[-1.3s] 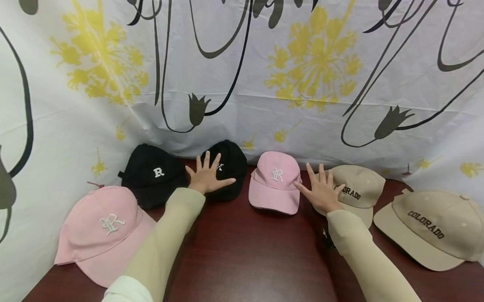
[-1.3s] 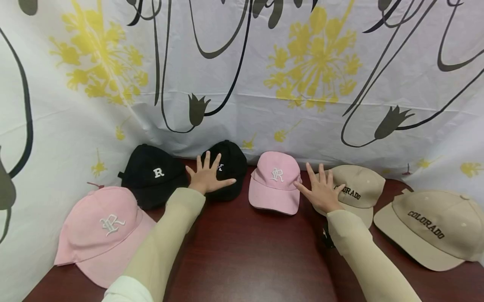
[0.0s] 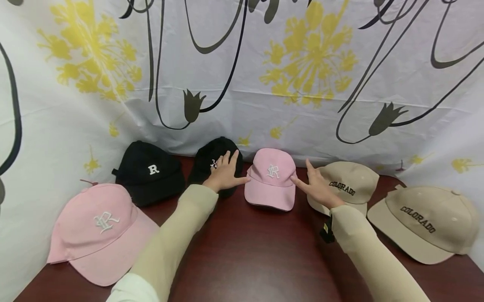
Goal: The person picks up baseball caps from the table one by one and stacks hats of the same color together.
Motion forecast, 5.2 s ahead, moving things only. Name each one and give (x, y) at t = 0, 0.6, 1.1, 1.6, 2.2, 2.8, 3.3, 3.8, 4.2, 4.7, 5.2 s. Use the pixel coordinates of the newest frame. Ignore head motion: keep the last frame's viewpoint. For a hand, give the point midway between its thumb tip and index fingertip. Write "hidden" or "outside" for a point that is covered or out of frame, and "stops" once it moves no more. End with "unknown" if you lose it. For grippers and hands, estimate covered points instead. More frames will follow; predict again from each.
pink baseball cap with white R: (271, 179) (271, 179) (271, 179) (272, 178) (272, 179) (273, 178) (276, 177) (277, 179) (279, 187) (284, 211) (281, 235)
left hand: (247, 164) (263, 168) (264, 172) (264, 172) (264, 172) (264, 171) (266, 171) (267, 171) (268, 178) (270, 197) (266, 219)
right hand: (305, 168) (300, 170) (294, 172) (292, 175) (291, 174) (293, 174) (296, 172) (298, 172) (303, 179) (309, 200) (308, 224)

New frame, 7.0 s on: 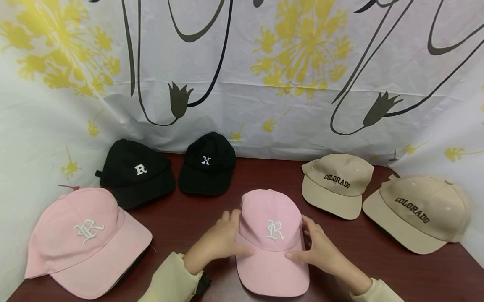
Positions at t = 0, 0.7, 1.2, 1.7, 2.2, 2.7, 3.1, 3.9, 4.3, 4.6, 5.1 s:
left hand: (252, 231) (251, 223) (247, 214) (233, 208) (220, 207) (210, 209) (194, 206) (173, 209) (163, 214) (157, 218) (150, 223)
right hand: (296, 234) (302, 219) (296, 208) (287, 200) (273, 195) (261, 195) (253, 194) (238, 195) (225, 197) unknown

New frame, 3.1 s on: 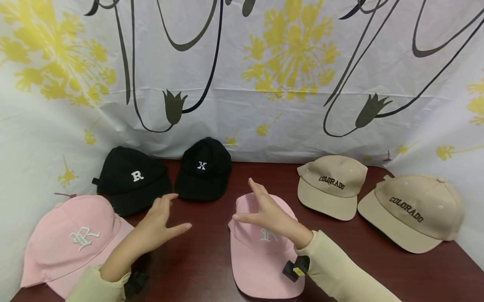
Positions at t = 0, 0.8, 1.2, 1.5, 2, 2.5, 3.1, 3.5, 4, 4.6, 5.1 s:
left hand: (188, 210) (168, 213) (158, 218) (152, 222) (145, 227) (135, 233) (123, 241) (109, 253) (93, 264) (80, 277) (80, 275)
right hand: (246, 196) (231, 197) (219, 200) unknown

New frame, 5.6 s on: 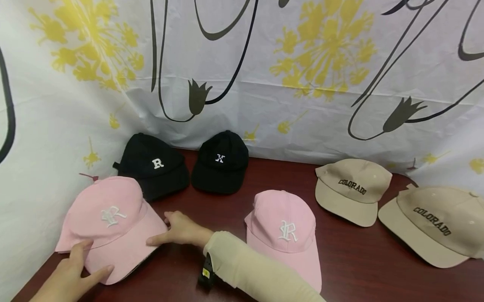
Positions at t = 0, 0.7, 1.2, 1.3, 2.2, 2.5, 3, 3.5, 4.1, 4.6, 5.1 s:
pink baseball cap with white R: (111, 227) (128, 226) (149, 222) (152, 220) (183, 215) (193, 216) (221, 213) (245, 209) (267, 206) (283, 204) (291, 204)
left hand: (105, 254) (109, 248) (127, 238) (130, 237) (161, 230) (170, 229) (199, 222) (222, 215) (244, 211) (257, 208) (266, 208)
right hand: (161, 229) (165, 226) (179, 217) (182, 216) (211, 204) (220, 204) (246, 203) (269, 203) (291, 204) (304, 205) (315, 206)

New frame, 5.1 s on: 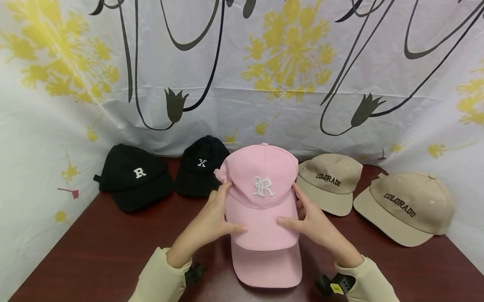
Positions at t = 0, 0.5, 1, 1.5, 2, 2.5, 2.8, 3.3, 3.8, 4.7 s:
pink baseball cap with white R: (262, 196) (267, 201) (268, 211) (269, 216) (269, 218) (268, 220) stops
left hand: (244, 204) (250, 209) (252, 217) (252, 221) (252, 222) (251, 226) (251, 227) (251, 226) (249, 222) (227, 192)
right hand: (289, 199) (295, 205) (297, 218) (296, 224) (296, 226) (295, 228) (295, 229) (295, 229) (300, 227) (308, 195)

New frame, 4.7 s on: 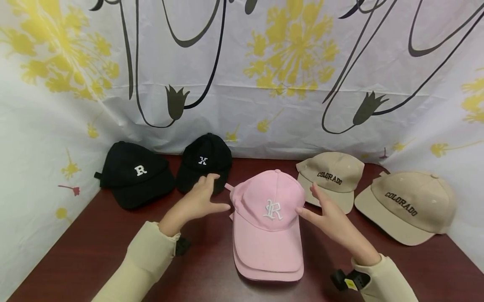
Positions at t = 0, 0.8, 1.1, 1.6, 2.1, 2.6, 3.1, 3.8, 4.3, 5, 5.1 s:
left hand: (228, 191) (207, 180) (202, 177) (195, 169) (191, 166) (193, 166) (193, 169) (193, 171) (194, 169) (190, 163) (189, 162)
right hand: (310, 194) (257, 169) (243, 168) (224, 164) (214, 165) (218, 171) (221, 176) (222, 175) (221, 176) (221, 167) (221, 166)

